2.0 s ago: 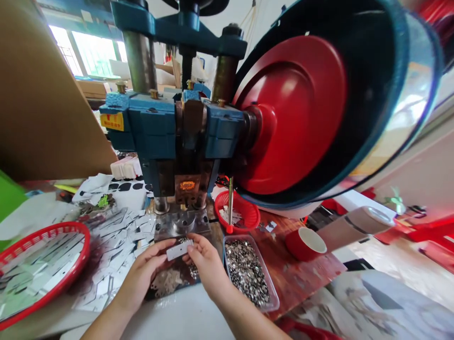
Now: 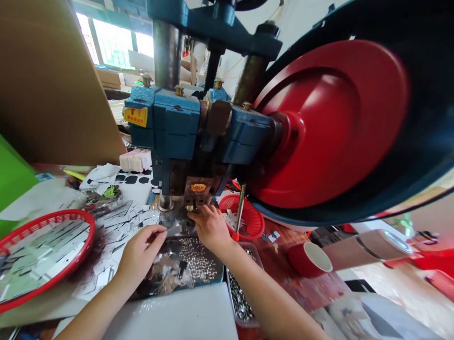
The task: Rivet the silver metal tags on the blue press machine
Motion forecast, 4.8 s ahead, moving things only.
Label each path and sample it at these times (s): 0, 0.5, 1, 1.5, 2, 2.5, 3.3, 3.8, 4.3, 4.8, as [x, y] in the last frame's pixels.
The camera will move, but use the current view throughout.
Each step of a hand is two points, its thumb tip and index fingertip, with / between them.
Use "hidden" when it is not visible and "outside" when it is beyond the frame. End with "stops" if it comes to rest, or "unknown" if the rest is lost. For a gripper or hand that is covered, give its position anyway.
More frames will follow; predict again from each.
silver metal tag: [172, 230] [190, 215] stops
left hand: [165, 232]/[165, 230] [185, 212]/[186, 209] [184, 210]/[186, 204] [178, 249]/[181, 247] [174, 249]/[179, 245] [172, 241]/[173, 237] [172, 224]/[172, 222] [179, 212]/[178, 211] [184, 212]/[185, 211] [182, 212]/[185, 209]
right hand: [197, 221]/[187, 216] [193, 212]/[191, 207] [196, 212]/[193, 206] [213, 231]/[208, 230] [207, 234]/[202, 230] [206, 233]/[204, 235] [190, 216]/[188, 217] [191, 217]/[187, 218] [194, 218]/[190, 214] [187, 224]/[187, 217]

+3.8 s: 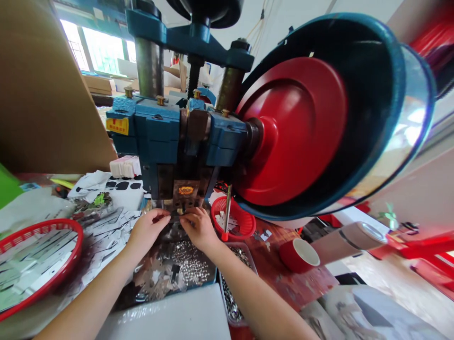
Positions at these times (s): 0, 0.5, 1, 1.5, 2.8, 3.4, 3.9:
silver metal tag: hidden hidden hidden hidden hidden [141, 227] [142, 215]
left hand: [170, 216]/[169, 215] [175, 215]/[176, 215] [173, 216]/[177, 213] [167, 215]/[169, 212] [134, 219]/[137, 215] [137, 231]/[142, 219] [139, 220]/[140, 213]
right hand: [182, 220]/[179, 222] [185, 221]/[181, 217] [178, 227]/[178, 220] [220, 224]/[210, 222] [190, 214]/[191, 216] [195, 258]/[190, 254] [188, 245]/[186, 247]

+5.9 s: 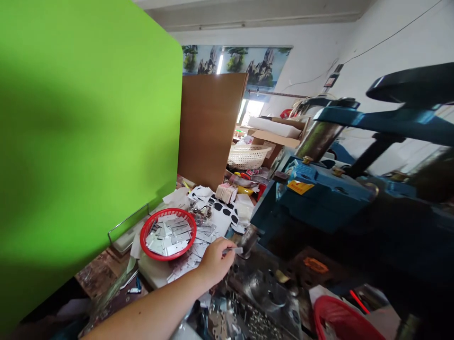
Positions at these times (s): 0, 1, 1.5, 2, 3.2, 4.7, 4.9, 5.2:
silver metal tag: [236, 250] [260, 291] [257, 283] [256, 279] [267, 274] [273, 283] stops
left hand: [232, 251]/[238, 250] [252, 285]/[259, 280] [248, 278]/[256, 273] [247, 281]/[256, 270] [267, 276]/[272, 270] [238, 258]/[239, 255] [235, 262]/[236, 258] [238, 268]/[239, 268]

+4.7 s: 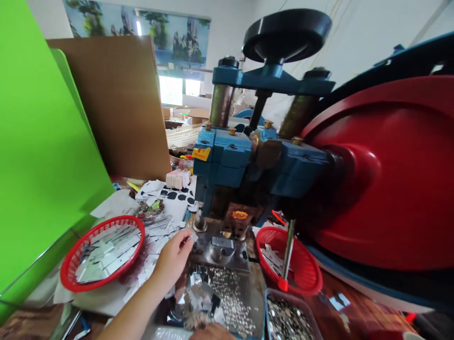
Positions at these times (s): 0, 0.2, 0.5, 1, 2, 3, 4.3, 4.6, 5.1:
silver metal tag: [192, 236] [191, 240] [192, 244] [185, 248] [187, 241] [177, 302] [177, 307] stops
left hand: [190, 238]/[193, 234] [189, 242]/[191, 238] [191, 246]/[194, 245] [186, 252]/[186, 253] [187, 245]/[185, 235] [181, 282]/[186, 291] [204, 262]/[205, 259] [207, 245]/[205, 242] [210, 237]/[207, 233]

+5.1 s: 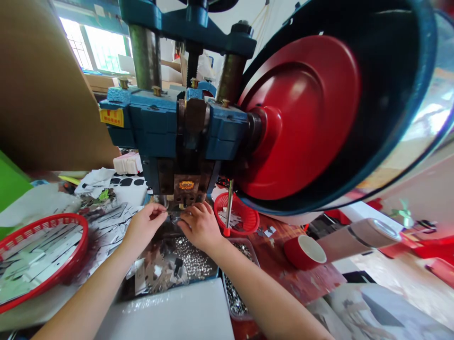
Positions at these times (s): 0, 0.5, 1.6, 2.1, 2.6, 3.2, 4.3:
left hand: [166, 212]/[165, 210] [176, 210]/[176, 209] [167, 207]/[167, 208] [164, 211]/[164, 211] [163, 213]/[164, 213] stops
right hand: [178, 220]/[178, 217] [191, 215]/[181, 211] [191, 211]/[182, 209] [183, 204]/[184, 200] [186, 203]/[183, 203] [184, 206]/[181, 201] [184, 215]/[181, 214]

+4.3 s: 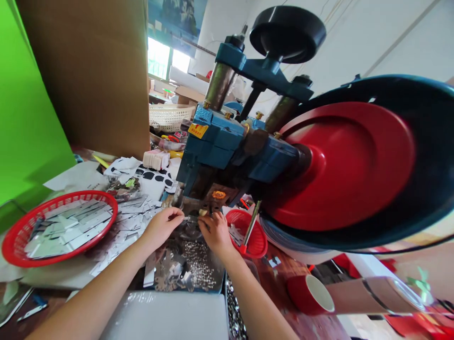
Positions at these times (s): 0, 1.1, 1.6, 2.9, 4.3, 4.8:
silver metal tag: [150, 273] [150, 273] [150, 273] [150, 273] [150, 273] [156, 264]
left hand: [183, 217]/[184, 218] [195, 213]/[195, 213] [194, 213]/[193, 213] [195, 214]/[196, 213] [174, 213]/[173, 211] [150, 262]/[154, 242]
right hand: [200, 221]/[197, 219] [207, 224]/[198, 218] [207, 227]/[198, 217] [206, 223]/[196, 220] [243, 245]/[235, 238] [204, 219]/[205, 216]

